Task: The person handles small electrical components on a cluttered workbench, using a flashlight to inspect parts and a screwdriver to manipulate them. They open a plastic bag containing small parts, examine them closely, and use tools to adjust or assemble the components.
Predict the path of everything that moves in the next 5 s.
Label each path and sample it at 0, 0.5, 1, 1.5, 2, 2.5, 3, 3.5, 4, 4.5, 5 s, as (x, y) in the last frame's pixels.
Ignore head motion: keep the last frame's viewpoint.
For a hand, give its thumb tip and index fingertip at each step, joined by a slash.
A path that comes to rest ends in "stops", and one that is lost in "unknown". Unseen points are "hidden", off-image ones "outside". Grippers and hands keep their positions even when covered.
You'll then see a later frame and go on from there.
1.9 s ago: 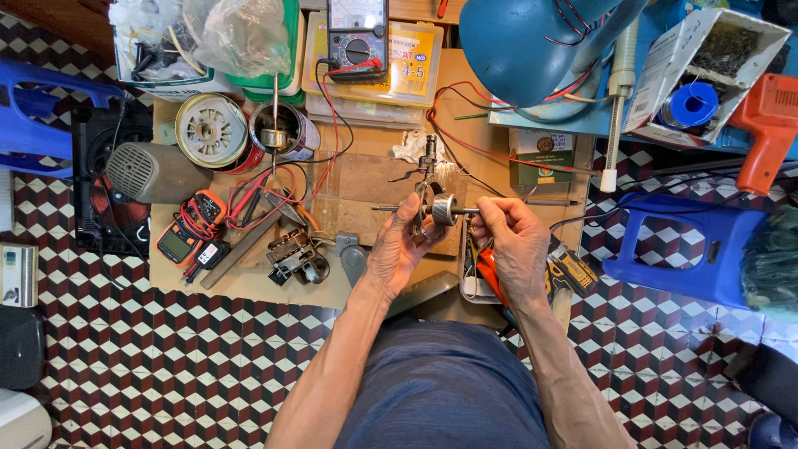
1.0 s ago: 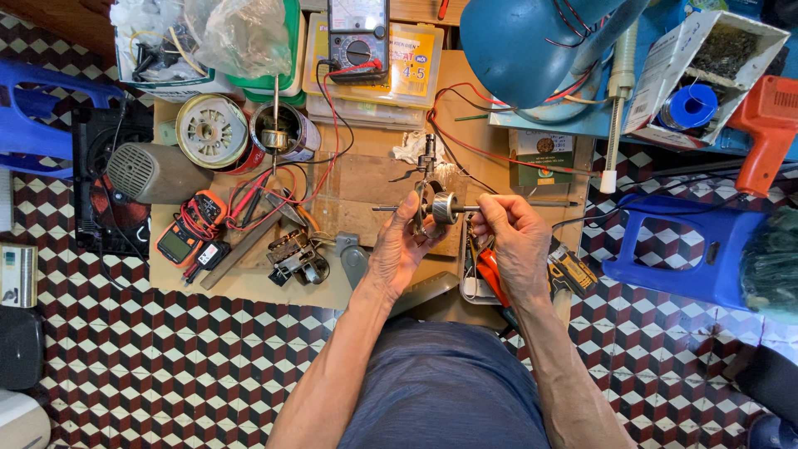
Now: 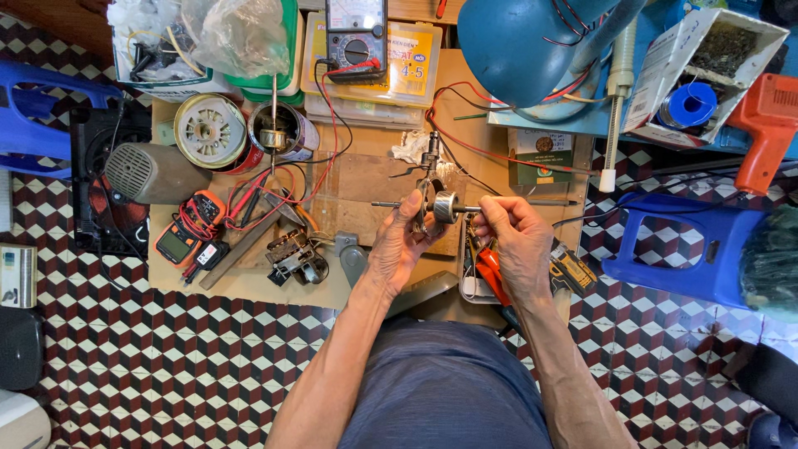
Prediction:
metal motor rotor with shaft: (445, 207) (439, 204) (419, 210) (421, 222) (448, 231) (433, 230) (420, 226) (428, 231) (412, 223) (422, 230) (403, 264)
round metal motor end bracket with black stem: (424, 202) (421, 200) (415, 201) (390, 201) (346, 183) (355, 199) (357, 211) stops
left hand: (412, 197)/(425, 203) (409, 195)/(420, 203) (404, 200)/(409, 196) (402, 203)/(389, 185) (354, 184)/(339, 179) (371, 210)/(344, 191) (403, 225)/(415, 219) (415, 226)/(425, 225) (398, 218)/(408, 215) (410, 223)/(416, 220) (416, 237)/(421, 232)
right hand: (490, 204)/(483, 203) (487, 202)/(479, 202) (436, 228)/(451, 198) (420, 241)/(432, 208) (444, 246)/(458, 217) (442, 246)/(455, 217) (427, 244)/(445, 210) (428, 252)/(444, 216) (452, 248)/(462, 220) (459, 244)/(463, 228) (437, 262)/(442, 228)

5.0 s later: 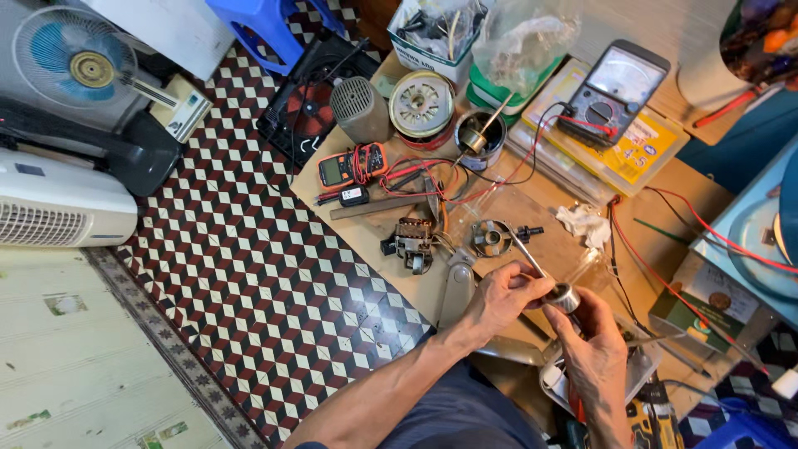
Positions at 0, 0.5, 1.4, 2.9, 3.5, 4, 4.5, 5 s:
metal motor rotor with shaft: (562, 298) (547, 285) (533, 262) (550, 233) stops
clear plastic bag of small parts: (524, 50) (524, 50) (524, 50) (586, 261) (566, 255) (568, 258) (564, 266) (567, 255)
left hand: (545, 280)/(546, 279) (537, 285)/(528, 260) (405, 124)/(411, 115) (555, 284)/(568, 246) (554, 210)/(550, 202) (554, 225)/(594, 214) (539, 234)/(563, 222) (558, 268)/(554, 271)
right hand: (549, 314)/(568, 289) (533, 293)/(545, 286) (529, 275)/(556, 290) (606, 311)/(594, 295) (563, 296)/(573, 285) (551, 279)/(579, 282) (584, 300)/(584, 299) (568, 289)/(570, 289)

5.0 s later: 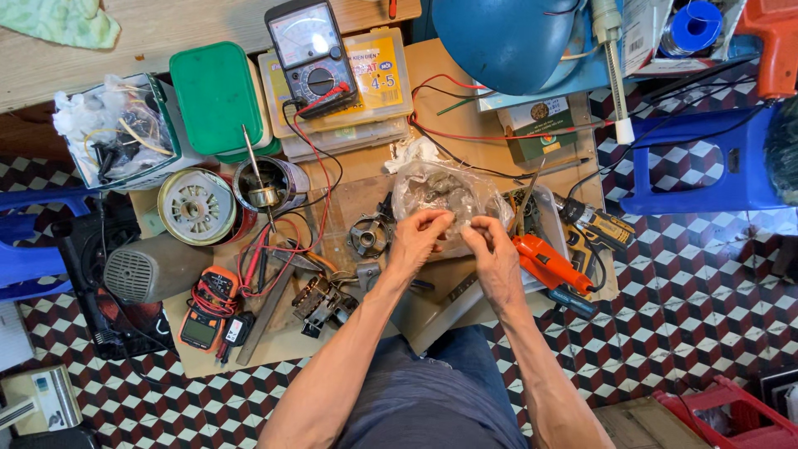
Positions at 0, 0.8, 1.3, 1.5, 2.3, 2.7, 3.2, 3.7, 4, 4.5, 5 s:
left hand: (449, 216)/(450, 213) (423, 234)/(424, 234) (434, 211)/(429, 199) (433, 223)/(436, 212) (436, 202)/(440, 177) (434, 198)/(432, 186) (428, 196)/(442, 199) (421, 204)/(430, 193) (432, 215)/(432, 174) (423, 198)/(432, 189) (434, 211)/(440, 203)
right hand: (469, 231)/(471, 224) (484, 232)/(477, 238) (476, 228)/(479, 230) (477, 228)/(480, 230) (453, 226)/(453, 203) (469, 214)/(466, 200) (459, 207)/(462, 198) (459, 193)/(468, 190) (453, 199)/(459, 189) (444, 201)/(444, 202) (450, 199)/(447, 195)

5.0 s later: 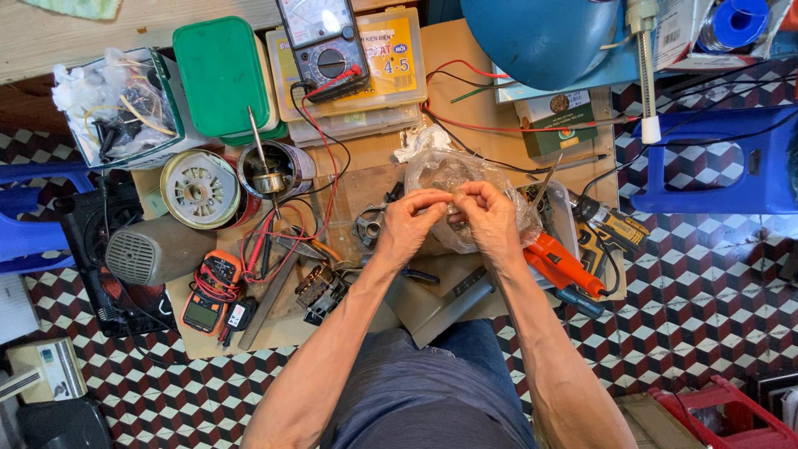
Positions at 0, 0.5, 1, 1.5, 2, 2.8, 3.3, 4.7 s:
left hand: (440, 208)/(446, 199) (438, 191)/(437, 181) (435, 193)/(429, 189) (436, 202)/(434, 196) (442, 222)/(444, 215) (435, 187)/(461, 182) (422, 189)/(449, 184) (448, 195)/(453, 197)
right hand: (458, 195)/(455, 191) (462, 200)/(466, 183) (470, 210)/(471, 196) (442, 222)/(444, 199) (441, 213)/(441, 176) (484, 207)/(493, 172) (488, 192)/(472, 186) (485, 197)/(474, 190)

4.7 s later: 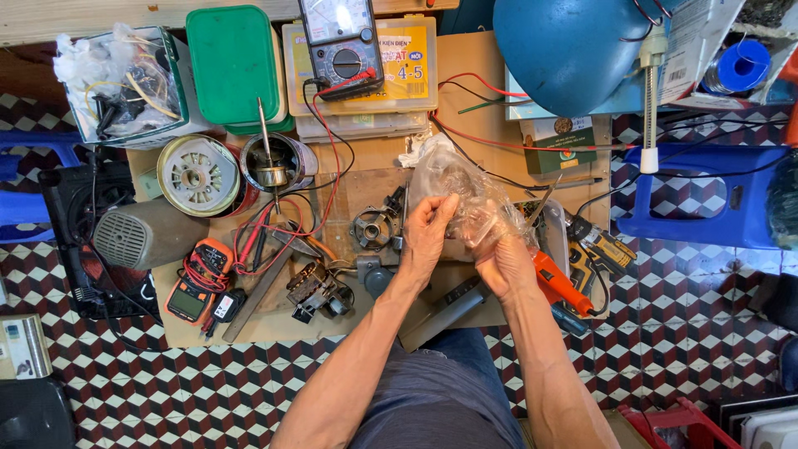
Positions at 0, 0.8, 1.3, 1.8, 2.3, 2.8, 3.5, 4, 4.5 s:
small metal bushing: hidden hidden hidden (508, 205) (482, 219) (468, 212) (395, 201) (358, 237) (360, 236)
left hand: (453, 201)/(456, 204) (482, 209)/(476, 210) (484, 186)/(476, 187) (428, 177)/(418, 172) (487, 234)/(483, 195) (461, 223)/(468, 205) (381, 205)/(380, 195) (348, 250)/(353, 235) (355, 246)/(361, 224)
right hand: (488, 207)/(478, 199) (493, 224)/(489, 211) (498, 226)/(494, 219) (528, 199)/(511, 196) (500, 215)/(492, 213) (493, 218)/(477, 210) (478, 242)/(469, 250) (399, 243)/(422, 234) (408, 250)/(425, 247)

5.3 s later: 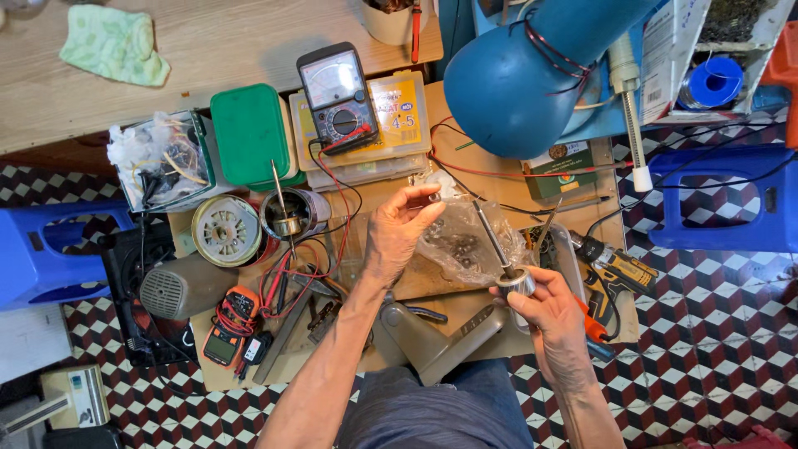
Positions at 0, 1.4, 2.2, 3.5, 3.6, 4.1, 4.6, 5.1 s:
metal motor rotor with shaft: (514, 282) (491, 256) hidden hidden hidden (428, 230) stops
small metal bushing: (435, 196) (444, 174) (461, 236) hidden hidden hidden hidden hidden
left hand: (438, 210)/(436, 189) (449, 186)/(436, 174) (453, 243)/(447, 228) (485, 210)/(471, 196) (479, 239)/(470, 224) (444, 286)/(446, 280) (432, 288)/(431, 275) (372, 295)/(378, 295)
right hand: (515, 297)/(519, 270) (485, 262)/(493, 251) (485, 243)/(479, 246) (662, 138)/(651, 107) (625, 171)/(613, 147) (513, 236)/(502, 216) (485, 283)/(481, 262) (464, 322)/(462, 307)

